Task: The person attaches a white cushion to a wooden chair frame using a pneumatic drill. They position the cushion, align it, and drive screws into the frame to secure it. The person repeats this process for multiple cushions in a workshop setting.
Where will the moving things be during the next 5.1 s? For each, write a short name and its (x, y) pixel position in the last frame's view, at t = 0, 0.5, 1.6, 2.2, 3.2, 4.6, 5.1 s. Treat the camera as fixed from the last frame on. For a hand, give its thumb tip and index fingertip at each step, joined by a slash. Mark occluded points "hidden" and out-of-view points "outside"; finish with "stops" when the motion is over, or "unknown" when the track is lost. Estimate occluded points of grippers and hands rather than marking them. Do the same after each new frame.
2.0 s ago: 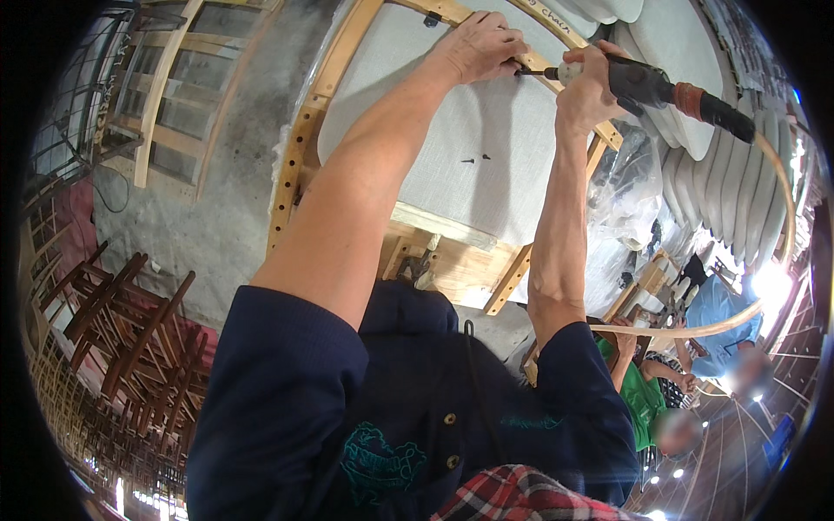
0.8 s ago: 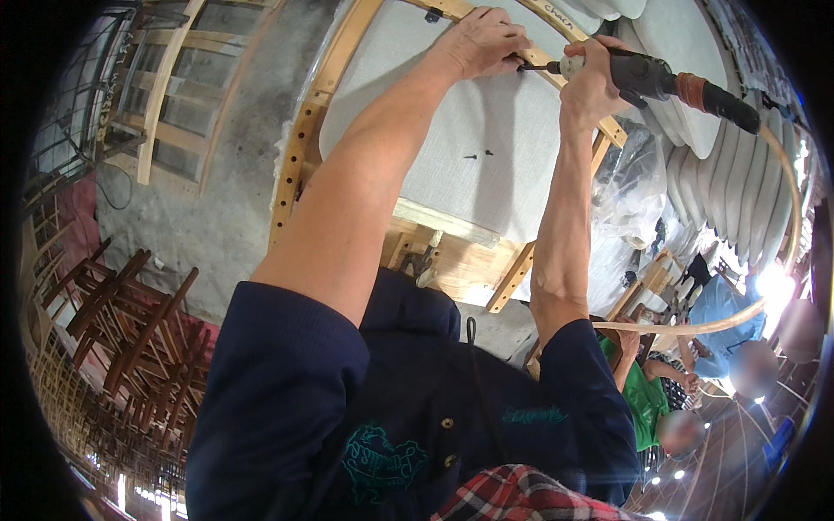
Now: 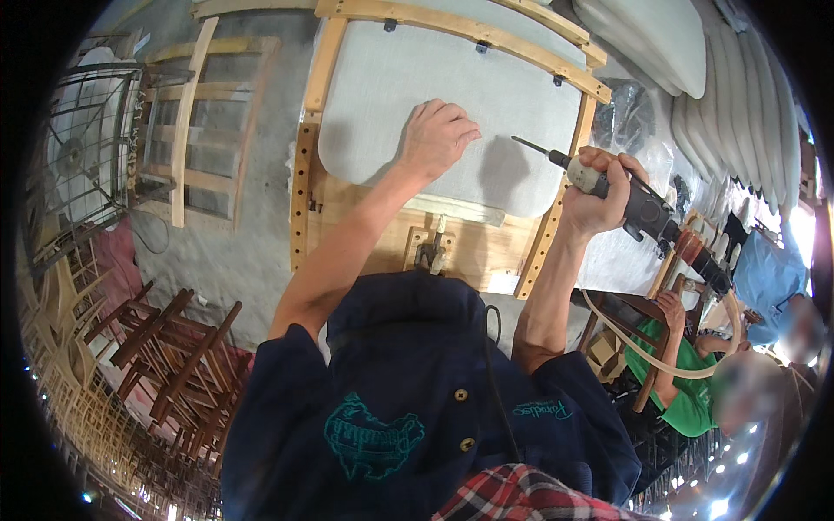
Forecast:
pneumatic drill with air hose: (644, 208) (653, 236) (679, 159) (668, 138) (666, 108) (662, 107) (662, 96)
small black screw: (487, 124) (505, 118) (568, 85) (563, 79) (558, 77) stops
left hand: (479, 136)/(474, 124) (491, 100)/(500, 113) (553, 86)/(559, 61) (556, 86)/(562, 60) (551, 79)/(557, 65) stops
right hand: (611, 166)/(624, 158) (635, 190)/(642, 176) (658, 119)/(666, 113) (645, 101)/(652, 97) (633, 80)/(638, 74) (615, 85)/(617, 73) (617, 74)/(610, 79)

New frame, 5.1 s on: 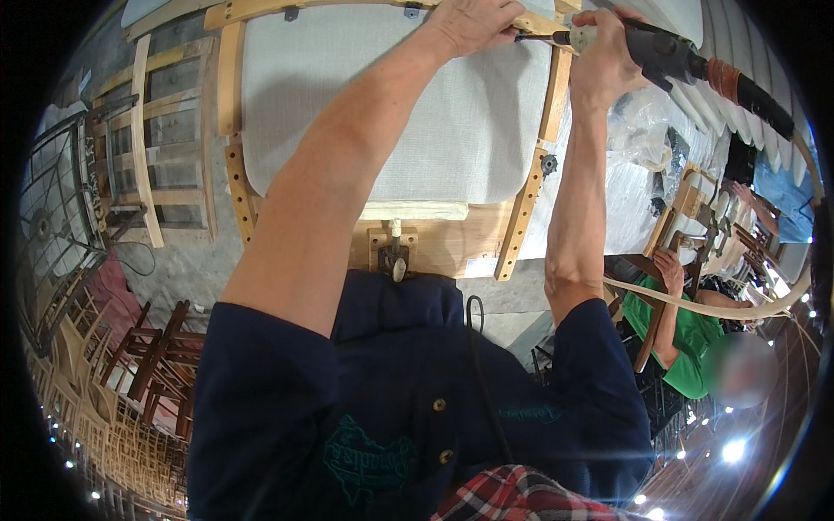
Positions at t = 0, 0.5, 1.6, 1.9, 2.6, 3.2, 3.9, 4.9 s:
pneumatic drill with air hose: (658, 51) (657, 49) (648, 42) (642, 41) (644, 42) (642, 44) (664, 117) (629, 325)
left hand: (510, 34)/(516, 14) (511, 38)/(518, 14) (510, 38)/(513, 16) (513, 32)/(516, 15) (511, 36)/(515, 15) (511, 34)/(514, 15) (505, 36)/(511, 16) (402, 123)/(404, 117)
right hand: (596, 22)/(587, 28) (601, 22)/(588, 28) (600, 13)/(608, 8) (587, 14)/(578, 21) (594, 14)/(594, 12) (596, 15)/(597, 11) (608, 65)/(609, 59) (599, 269)/(627, 260)

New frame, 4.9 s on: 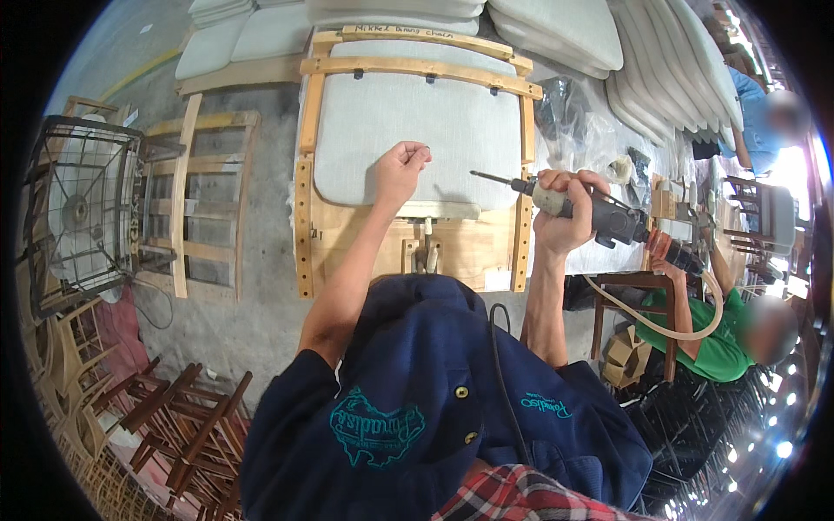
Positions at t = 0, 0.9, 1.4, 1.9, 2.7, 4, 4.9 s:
pneumatic drill with air hose: (612, 219) (597, 181) (535, 99) (450, 35) (421, 27) (417, 15) (400, 17)
small black screw: (425, 152) (432, 167) (383, 104) (353, 68) (353, 73) stops
left hand: (428, 151)/(428, 150) (426, 166)/(434, 165) (387, 111)/(377, 100) (360, 79)/(349, 57) (361, 78)/(351, 57) (363, 80)/(360, 59) (364, 77)/(359, 58)
right hand: (571, 184)/(585, 170) (549, 154)/(555, 136) (485, 75)/(493, 64) (400, 33)/(407, 24) (379, 33)/(382, 31) (377, 26)/(384, 19) (365, 34)/(369, 22)

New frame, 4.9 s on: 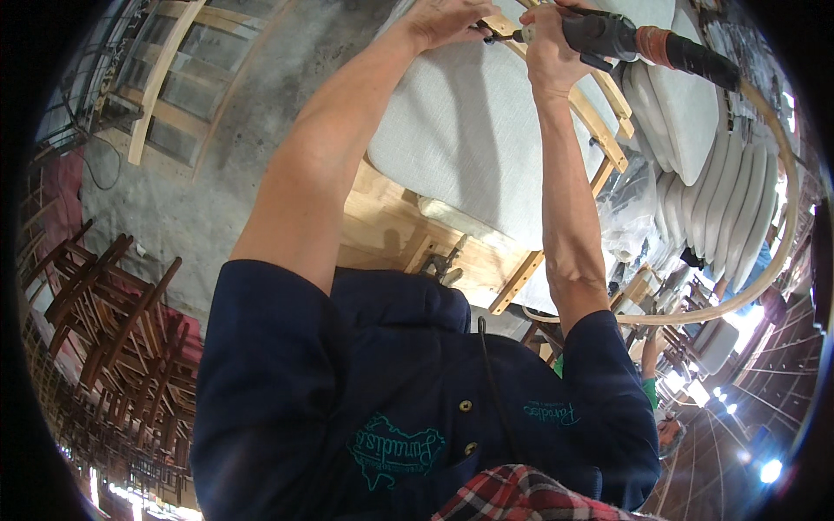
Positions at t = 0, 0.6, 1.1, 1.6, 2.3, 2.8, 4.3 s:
pneumatic drill with air hose: (598, 33) (602, 31) (596, 26) (594, 25) (596, 22) (598, 21) (594, 328)
small black screw: (489, 39) (489, 40) (489, 39) (488, 39) (489, 39) (488, 38) (477, 25)
left hand: (486, 35)/(502, 17) (485, 33)/(496, 13) (483, 35)/(494, 15) (482, 32)/(500, 12) (480, 34)/(494, 12) (481, 32)/(494, 12) (468, 66)/(467, 30)
right hand: (544, 10)/(560, 4) (548, 10)/(567, 4) (545, 7)/(564, 3) (541, 8)/outside (541, 4)/outside (541, 5)/outside (601, 303)/(607, 305)

